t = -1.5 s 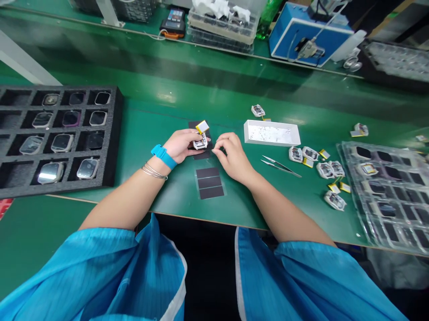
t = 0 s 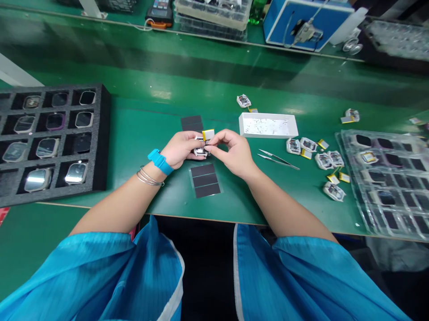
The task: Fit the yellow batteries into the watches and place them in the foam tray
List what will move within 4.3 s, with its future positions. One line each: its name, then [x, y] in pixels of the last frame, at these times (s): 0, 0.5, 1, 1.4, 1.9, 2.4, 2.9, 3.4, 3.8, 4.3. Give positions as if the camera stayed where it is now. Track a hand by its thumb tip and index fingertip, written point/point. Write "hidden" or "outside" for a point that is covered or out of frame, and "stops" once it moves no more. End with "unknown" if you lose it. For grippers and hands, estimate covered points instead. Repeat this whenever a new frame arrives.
white smartwatch with yellow battery: [202, 147] [201, 147] [200, 145] [206, 147] [203, 149] [204, 141] [186, 131] outside outside outside
white smartwatch with yellow battery: [243, 101] [243, 101] [243, 101] [243, 101] [243, 101] [243, 101] [243, 101] [218, 97] [235, 70] [220, 144]
left hand: [207, 145]/[208, 142] [207, 143]/[210, 141] [206, 142]/[205, 138] [208, 142]/[213, 137] [206, 146]/[212, 139] [211, 143]/[212, 131] [193, 128]/[195, 114] [16, 181]/outside [35, 151]/[11, 140] [222, 152]/[224, 127]
right hand: [205, 148]/[211, 146] [205, 148]/[211, 141] [207, 146]/[208, 140] [211, 135]/[214, 137] [207, 141]/[203, 144] [206, 147]/[206, 131] [193, 132]/[193, 111] [208, 102]/[219, 97] [230, 68]/[236, 57] [215, 138]/[225, 128]

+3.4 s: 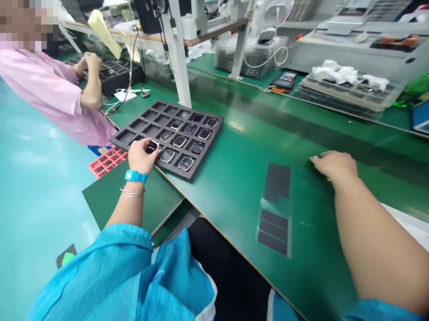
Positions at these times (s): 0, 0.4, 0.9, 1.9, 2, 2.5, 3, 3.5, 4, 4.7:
white smartwatch with yellow battery: [318, 159] [368, 149] [313, 205] [313, 202] [312, 202] [314, 194] [309, 198] [306, 201] [304, 193] [312, 206]
left hand: [159, 150]/[153, 141] [185, 142]/[179, 132] [319, 218]/[328, 194] [315, 222]/[324, 198] [314, 223]/[324, 199] [319, 198]/[319, 182] [319, 211]/[319, 189] [314, 220]/[319, 194] [313, 200]/[308, 180] [317, 214]/[299, 193]
right hand: [301, 157]/[320, 159] [362, 145]/[378, 139] [317, 200]/[329, 195] [318, 211]/[312, 210] [317, 211]/[311, 210] [402, 223]/[391, 215] [319, 207]/[315, 206] [317, 208]/[308, 209] [299, 214]/[302, 194] [333, 215]/[330, 204]

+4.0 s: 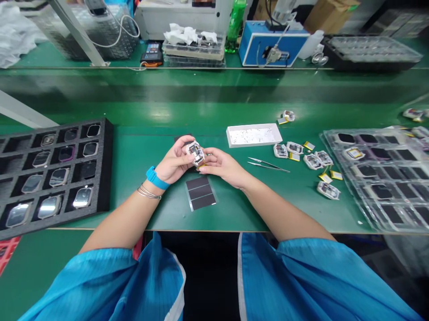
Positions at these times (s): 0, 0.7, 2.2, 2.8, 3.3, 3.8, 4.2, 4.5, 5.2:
white smartwatch with yellow battery: [195, 153] [200, 161] [206, 165] [178, 151] [182, 155] [181, 155] [181, 154] [190, 160] [189, 161]
left hand: [196, 157]/[194, 140] [202, 166]/[193, 154] [209, 163]/[210, 152] [180, 146]/[180, 141] [184, 152]/[184, 146] [185, 151]/[186, 145] [185, 151]/[185, 146] [194, 156]/[193, 153] [193, 157]/[191, 154]
right hand: [199, 172]/[199, 153] [207, 160]/[207, 151] [208, 157]/[200, 151] [196, 159]/[194, 161] [193, 163]/[190, 163] [192, 160]/[192, 164] [196, 154]/[198, 157] [191, 160]/[200, 157] [188, 162]/[198, 154]

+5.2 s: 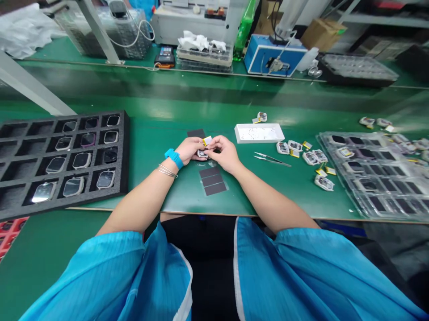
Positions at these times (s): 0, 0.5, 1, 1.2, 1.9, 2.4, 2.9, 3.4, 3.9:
white smartwatch with yellow battery: [203, 152] [203, 152] [235, 143] [284, 146] [261, 143] [237, 150] [215, 145] [198, 141] [165, 147]
white smartwatch with yellow battery: [262, 117] [262, 117] [262, 117] [262, 117] [262, 117] [262, 117] [262, 117] [245, 117] [233, 108]
left hand: [206, 149]/[205, 146] [207, 147]/[205, 144] [239, 141]/[239, 134] [293, 154]/[280, 132] [263, 146]/[266, 136] [247, 150]/[240, 140] [226, 149]/[223, 142] [200, 147]/[202, 134] [177, 150]/[168, 132]
right hand: [203, 152]/[211, 146] [205, 148]/[211, 138] [243, 128]/[235, 130] [300, 130]/[284, 128] [267, 146]/[259, 146] [238, 158]/[237, 136] [212, 155]/[210, 136] [237, 112]/[247, 112] [229, 106]/[233, 104]

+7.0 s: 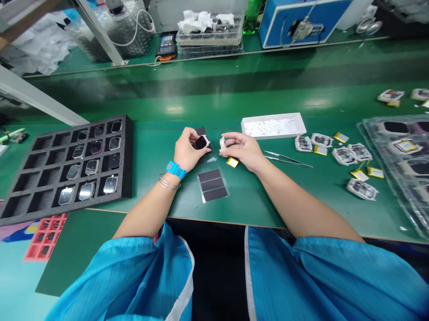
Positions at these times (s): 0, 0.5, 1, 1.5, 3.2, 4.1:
white smartwatch with yellow battery: [200, 143] [201, 142] [202, 143] [202, 143] [109, 135] hidden
left hand: [208, 150]/[196, 138] [208, 151]/[196, 138] [208, 151]/[197, 138] [209, 152]/[197, 139] [136, 134]/[109, 128] [73, 161]/[52, 171]

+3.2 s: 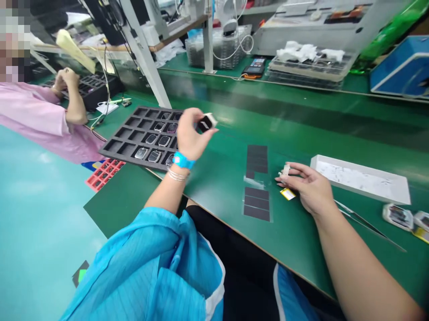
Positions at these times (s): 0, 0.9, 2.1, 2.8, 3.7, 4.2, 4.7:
white smartwatch with yellow battery: [206, 123] hidden hidden hidden [158, 134] stops
white smartwatch with yellow battery: [285, 172] [284, 173] [280, 169] [278, 169] [277, 162] [280, 170] [271, 160]
left hand: [215, 129]/[201, 117] [155, 131]/[142, 132] [282, 182]/[279, 161] [282, 183]/[279, 160] [280, 160]/[281, 154] [284, 172]/[287, 159] [274, 158]/[279, 152]
right hand: [279, 177]/[287, 165] [278, 176]/[287, 165] [283, 176]/[279, 175] [282, 176]/[273, 175] [362, 169]/[353, 167] [287, 173]/[285, 173] [277, 174]/[278, 166]

